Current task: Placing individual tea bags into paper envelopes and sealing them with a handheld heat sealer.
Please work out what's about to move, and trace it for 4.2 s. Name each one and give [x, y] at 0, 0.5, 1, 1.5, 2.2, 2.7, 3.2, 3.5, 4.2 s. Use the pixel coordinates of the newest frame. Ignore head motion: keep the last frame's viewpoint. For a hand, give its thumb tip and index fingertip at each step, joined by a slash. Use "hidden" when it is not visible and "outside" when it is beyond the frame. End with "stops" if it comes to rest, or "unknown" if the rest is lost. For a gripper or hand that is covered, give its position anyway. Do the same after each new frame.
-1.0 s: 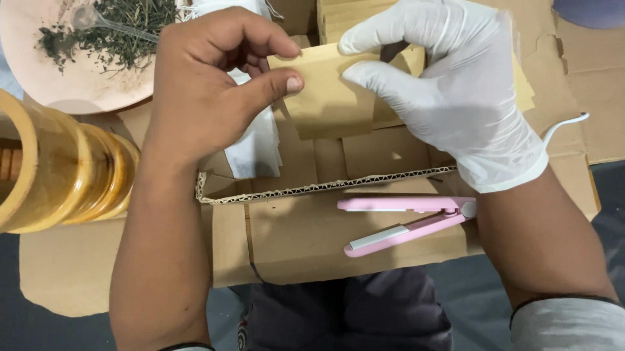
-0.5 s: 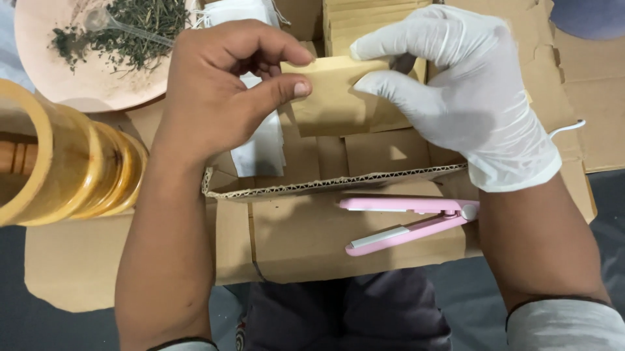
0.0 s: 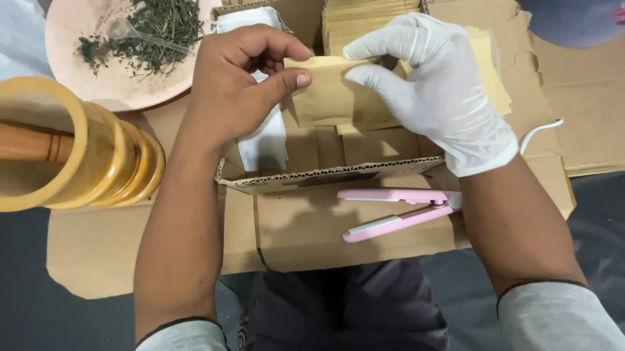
pink handheld heat sealer: [410, 209] [410, 209] [410, 209] [410, 209] [410, 209] [410, 209] [410, 209] [410, 209] [473, 219]
left hand: [309, 74]/[304, 57] [313, 65]/[304, 63] [306, 67]/[298, 67] [315, 75]/[312, 69] [302, 78]/[290, 58] [309, 113]/[299, 104] [312, 109]/[304, 105] [311, 112]/[298, 113] [309, 115]/[306, 109]
right hand: [347, 69]/[353, 53] [347, 61]/[349, 59] [342, 65]/[357, 70] [340, 69]/[357, 75] [346, 68]/[358, 78] [349, 65]/[360, 73] [357, 67]/[361, 50] [425, 196]/[411, 191] [458, 241]/[433, 184]

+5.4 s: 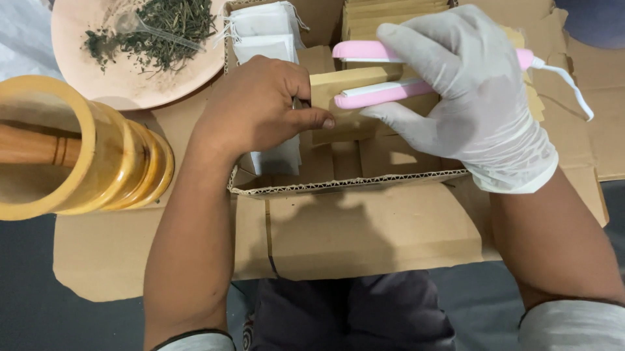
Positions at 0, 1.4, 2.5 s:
left hand: [327, 119]/[324, 121] [344, 131]/[343, 97] [338, 107]/[322, 108]
right hand: [362, 96]/[386, 30] [372, 99]/[386, 65] [364, 108]/[384, 59]

